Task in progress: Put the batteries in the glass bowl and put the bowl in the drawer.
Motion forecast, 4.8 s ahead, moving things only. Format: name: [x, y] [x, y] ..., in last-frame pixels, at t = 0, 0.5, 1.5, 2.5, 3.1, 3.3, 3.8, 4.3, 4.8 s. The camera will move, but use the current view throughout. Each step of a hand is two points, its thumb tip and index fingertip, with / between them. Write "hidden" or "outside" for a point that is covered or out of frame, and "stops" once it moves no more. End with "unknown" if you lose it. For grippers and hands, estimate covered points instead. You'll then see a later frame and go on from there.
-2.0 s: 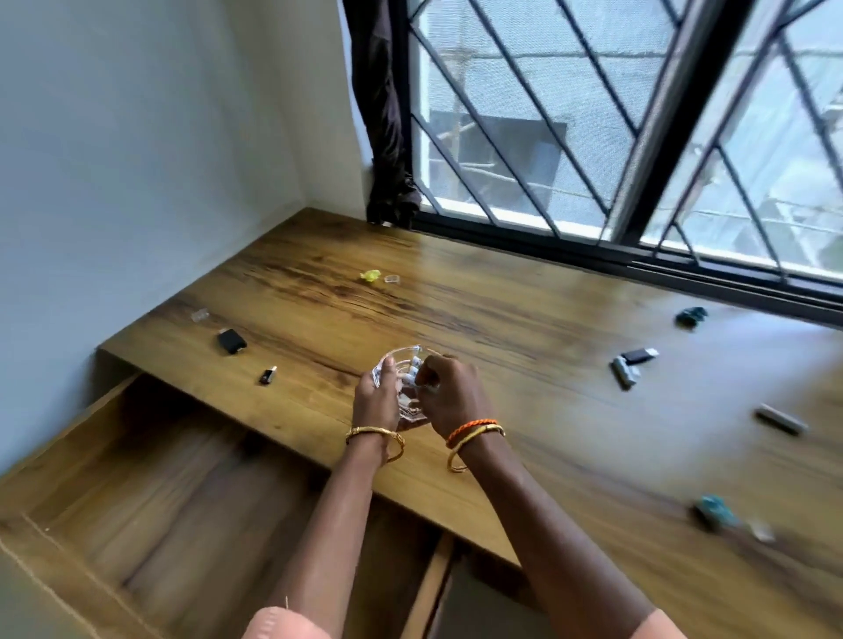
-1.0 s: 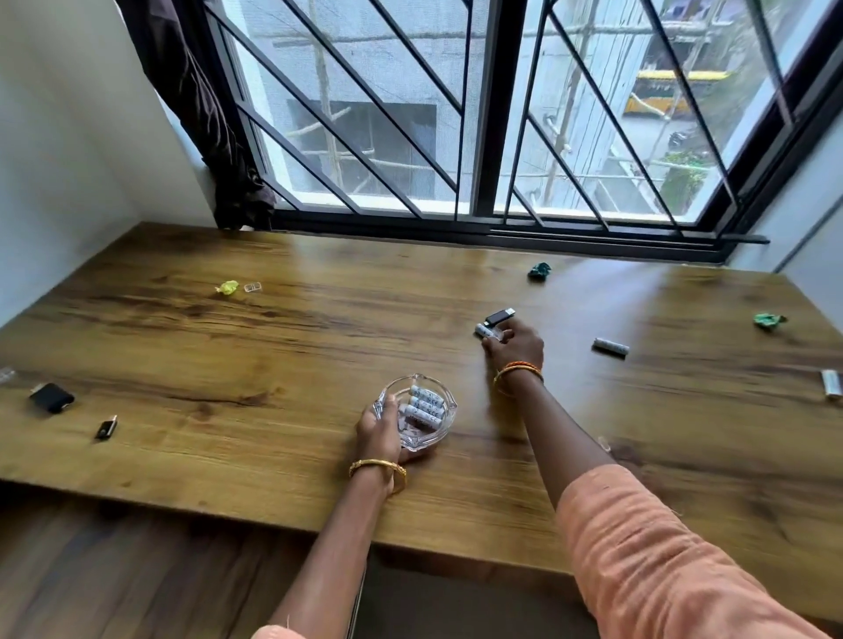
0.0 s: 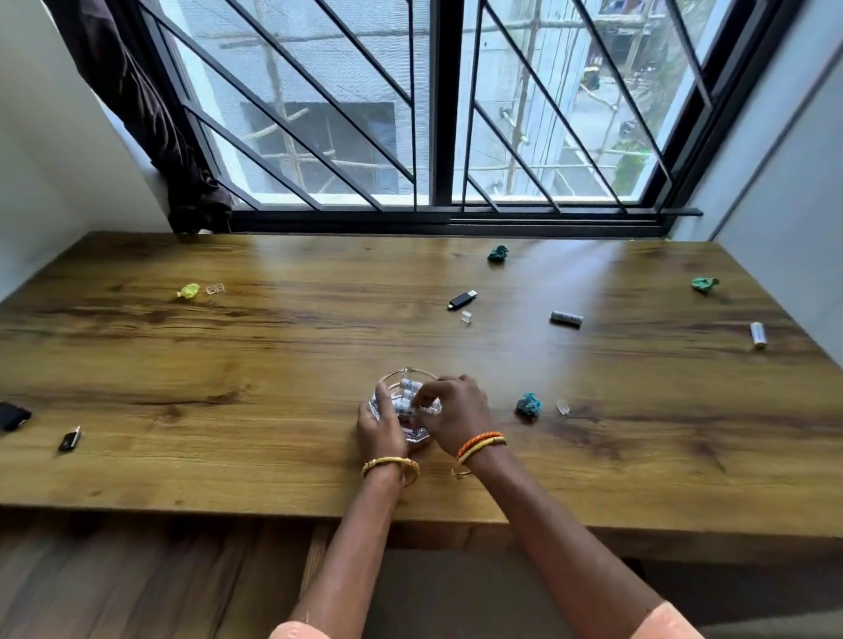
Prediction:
clear glass bowl: [406, 406] [450, 400] [450, 399] [493, 377] [496, 380] [497, 388] [488, 427] [437, 455] outside
silver-white battery: [566, 319] [565, 320] [455, 412] hidden hidden hidden hidden hidden hidden
silver-white battery: [757, 335] [757, 335] [757, 335] [762, 334] [606, 333] [496, 365] hidden hidden hidden
left hand: [377, 383]/[380, 399] [417, 375]/[427, 397] [407, 375]/[415, 388] [446, 354]/[461, 367] [451, 353]/[464, 378] [458, 352]/[476, 369] [455, 382]/[475, 395] [408, 408]/[428, 431] [190, 630]/outside
right hand: [413, 412]/[410, 399] [568, 320]/[565, 303] [450, 403]/[450, 391] [730, 349]/[741, 342] [599, 330]/[609, 325] [507, 370]/[489, 360] [483, 395]/[460, 393] [457, 415]/[455, 417] [259, 600]/[247, 580]

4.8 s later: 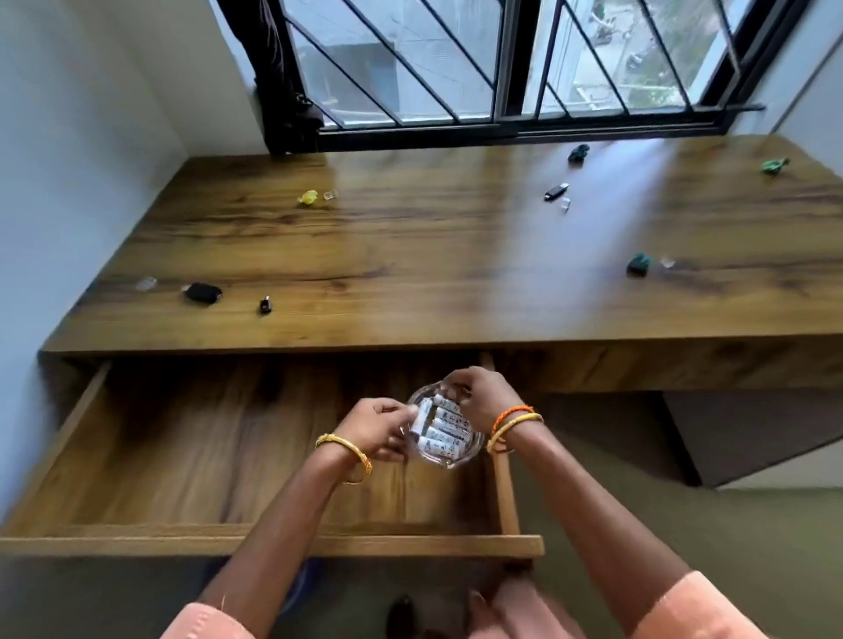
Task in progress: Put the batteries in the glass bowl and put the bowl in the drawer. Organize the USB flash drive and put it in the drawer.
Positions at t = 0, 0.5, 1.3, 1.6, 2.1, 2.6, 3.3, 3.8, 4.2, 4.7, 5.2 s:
clear glass bowl: [444, 426] [434, 482] [449, 488] [450, 490] [450, 482] stops
wide black USB flash drive: [202, 292] [202, 292] [202, 292] [202, 292] [202, 292] [201, 291] [196, 290] [130, 328] [121, 330] [164, 320] [234, 311]
small black USB adapter: [265, 306] [265, 306] [265, 306] [265, 306] [265, 306] [265, 306] [265, 306] [265, 306] [265, 306] [283, 299] [301, 293]
left hand: [417, 410]/[417, 419] [403, 483]/[395, 487] [414, 504]/[414, 475] [407, 491]/[413, 468] [366, 435]/[374, 435] [160, 297]/[166, 297] [168, 273]/[194, 284] [92, 307]/[133, 308] [91, 317]/[124, 313] [144, 298]/[159, 302] [223, 293]/[231, 295]
right hand: [459, 394]/[440, 387] [432, 454]/[408, 437] [442, 460]/[410, 466] [431, 452]/[414, 460] [398, 401]/[379, 404] [198, 291]/[214, 278] [173, 292]/[191, 283] [166, 280]/[149, 268] [150, 287]/[146, 291] [225, 266]/[226, 274] [294, 294]/[302, 293]

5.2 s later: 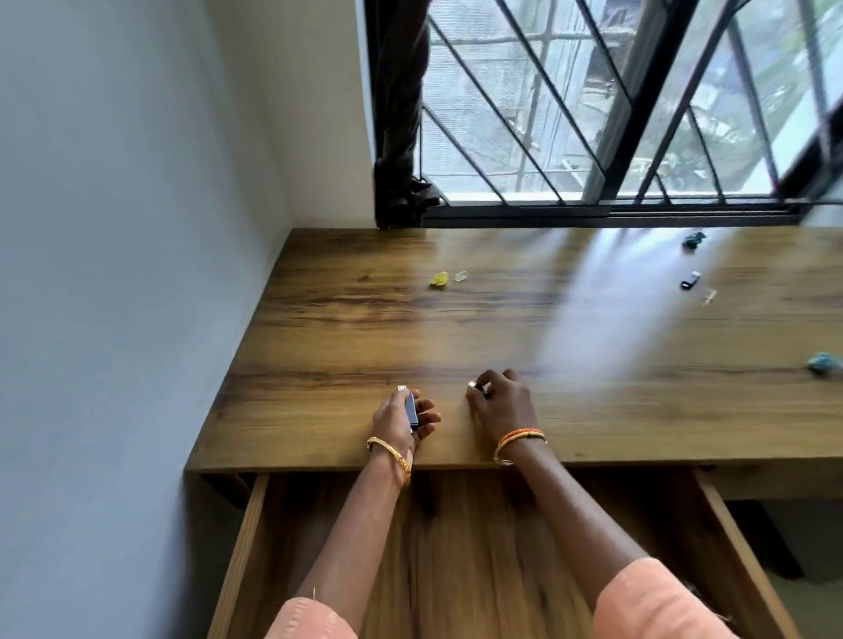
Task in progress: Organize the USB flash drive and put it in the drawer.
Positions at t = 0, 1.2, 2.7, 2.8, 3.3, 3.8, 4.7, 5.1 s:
wide black USB flash drive: [411, 410] [674, 378] [725, 327] [725, 329] [726, 331] [729, 330] [752, 311] [759, 311]
small black USB adapter: [481, 389] [649, 344] stops
narrow clear plastic USB cap: [710, 295] [710, 295] [725, 316] [725, 318] [728, 320] [724, 322] [742, 297] [742, 300]
left hand: [408, 391]/[422, 395] [654, 361]/[673, 365] [722, 322]/[716, 321] [723, 323]/[716, 321] [719, 323]/[712, 318] [723, 325]/[714, 314] [742, 304]/[740, 299] [739, 300]/[755, 301]
right hand: [471, 389]/[477, 388] [724, 358]/[708, 330] [731, 314]/[730, 310] [733, 314]/[724, 312] [735, 317]/[718, 314] [735, 320]/[715, 320] [758, 298]/[736, 291] [757, 301]/[735, 298]

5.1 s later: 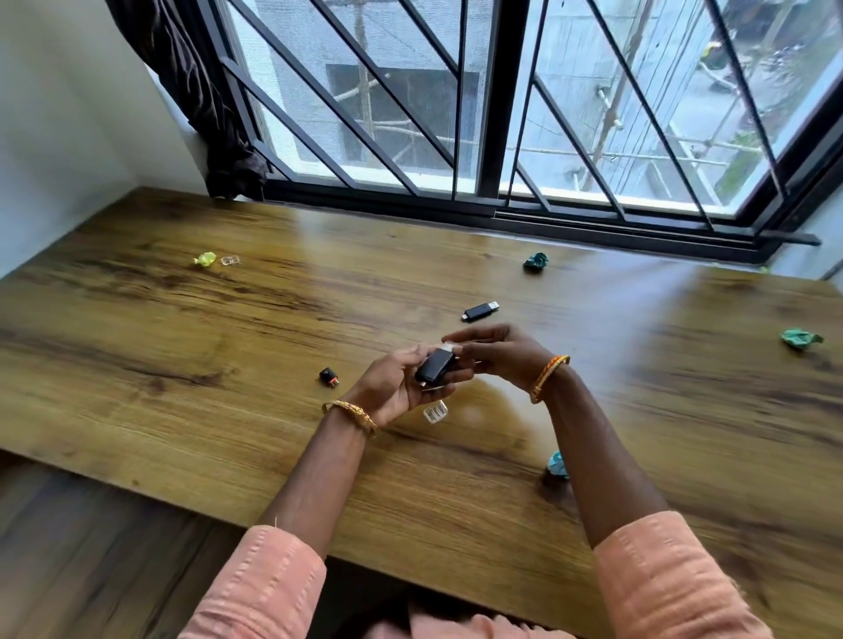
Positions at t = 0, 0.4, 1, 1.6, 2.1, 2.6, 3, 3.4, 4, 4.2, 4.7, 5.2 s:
wide black USB flash drive: [435, 366] [434, 373] [433, 384] [407, 376] [389, 373] [396, 381] [408, 384] [409, 384] [408, 385] [407, 385] [407, 384] [377, 367]
large clear plastic USB cap: [436, 412] [436, 412] [436, 412] [436, 412] [436, 412] [435, 355] [424, 363] [424, 367] [421, 369] [421, 369] [418, 369] [378, 340]
narrow clear plastic USB cap: [449, 348] [446, 346] [444, 360] [482, 345] hidden hidden hidden hidden hidden hidden hidden hidden
left hand: [429, 347]/[458, 352] [431, 363]/[456, 360] [436, 377]/[444, 363] [413, 369]/[424, 365] [391, 361]/[405, 360] [399, 371]/[414, 369] [410, 378]/[419, 371] [410, 378]/[419, 370] [411, 380]/[417, 370] [412, 380]/[419, 370] [409, 379]/[410, 354] [380, 352]/[369, 334]
right hand: [457, 352]/[445, 343] [451, 350]/[439, 343] [442, 368]/[438, 359] [482, 339]/[479, 336] [454, 384]/[438, 363] [434, 356]/[433, 356] [424, 365]/[417, 362] [423, 370]/[416, 365] [421, 374]/[417, 370] [421, 374]/[417, 369] [416, 371]/[414, 361] [389, 330]/[401, 332]

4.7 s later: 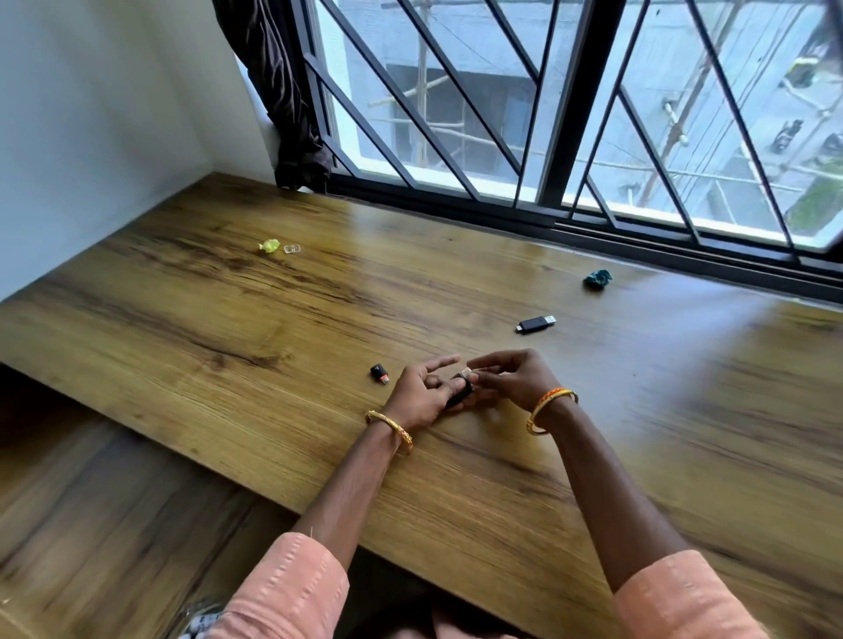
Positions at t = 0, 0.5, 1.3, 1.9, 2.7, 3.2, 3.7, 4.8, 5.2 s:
wide black USB flash drive: [457, 390] [429, 367] [248, 291] [309, 307] [435, 331] [439, 342] [435, 360] [206, 518] [123, 605]
large clear plastic USB cap: [468, 375] [431, 342] [231, 299] [293, 318] [413, 332] [415, 346] [406, 369] [224, 543] [150, 614]
small clear plastic USB cap: [291, 248] [291, 248] [281, 242] [339, 284] [450, 324] [453, 332] [452, 351] [180, 515] [99, 598]
left hand: [460, 385]/[462, 360] [434, 354]/[426, 335] [243, 291]/[221, 295] [304, 311]/[284, 317] [428, 325]/[402, 328] [432, 341]/[405, 342] [423, 361]/[399, 366] [230, 513]/[211, 517] [80, 595]/[72, 601]
right hand: [468, 378]/[466, 367] [445, 334]/[458, 338] [292, 249]/[291, 249] [359, 297]/[361, 300] [455, 345]/[453, 333] [458, 352]/[457, 341] [451, 366]/[452, 357] [268, 489]/[273, 462] [160, 572]/[162, 561]

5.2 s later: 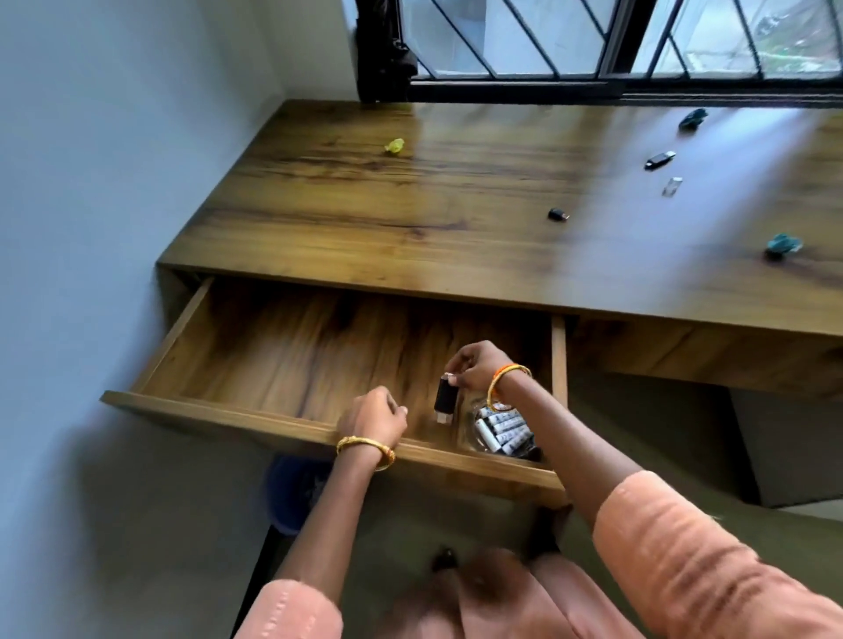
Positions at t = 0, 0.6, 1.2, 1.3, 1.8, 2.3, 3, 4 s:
wide black USB flash drive: [447, 395] [430, 427] [426, 432] stops
slim black USB flash drive: [659, 159] [659, 159] [659, 159] [659, 159] [659, 159] [651, 169] [617, 217] [619, 248]
large clear plastic USB cap: [444, 416] [425, 445] hidden hidden hidden hidden hidden [472, 418]
small clear plastic USB cap: [449, 378] hidden hidden hidden hidden hidden hidden [473, 383]
narrow clear plastic USB cap: [672, 186] [672, 186] [672, 186] [672, 186] [672, 186] [672, 186] [660, 201] [643, 234]
left hand: [401, 405]/[394, 412] [397, 419]/[390, 417] [463, 384]/[464, 382] [501, 353]/[499, 350] [641, 228]/[639, 223] [653, 168]/[639, 168] [615, 225]/[608, 223] [625, 250]/[623, 246]
right hand: [447, 383]/[445, 375] [432, 409]/[433, 399] [476, 349]/[470, 344] [506, 320]/[500, 314] [712, 209]/[699, 207] [660, 159]/[657, 161] [670, 199]/[662, 197] [648, 232]/[644, 226]

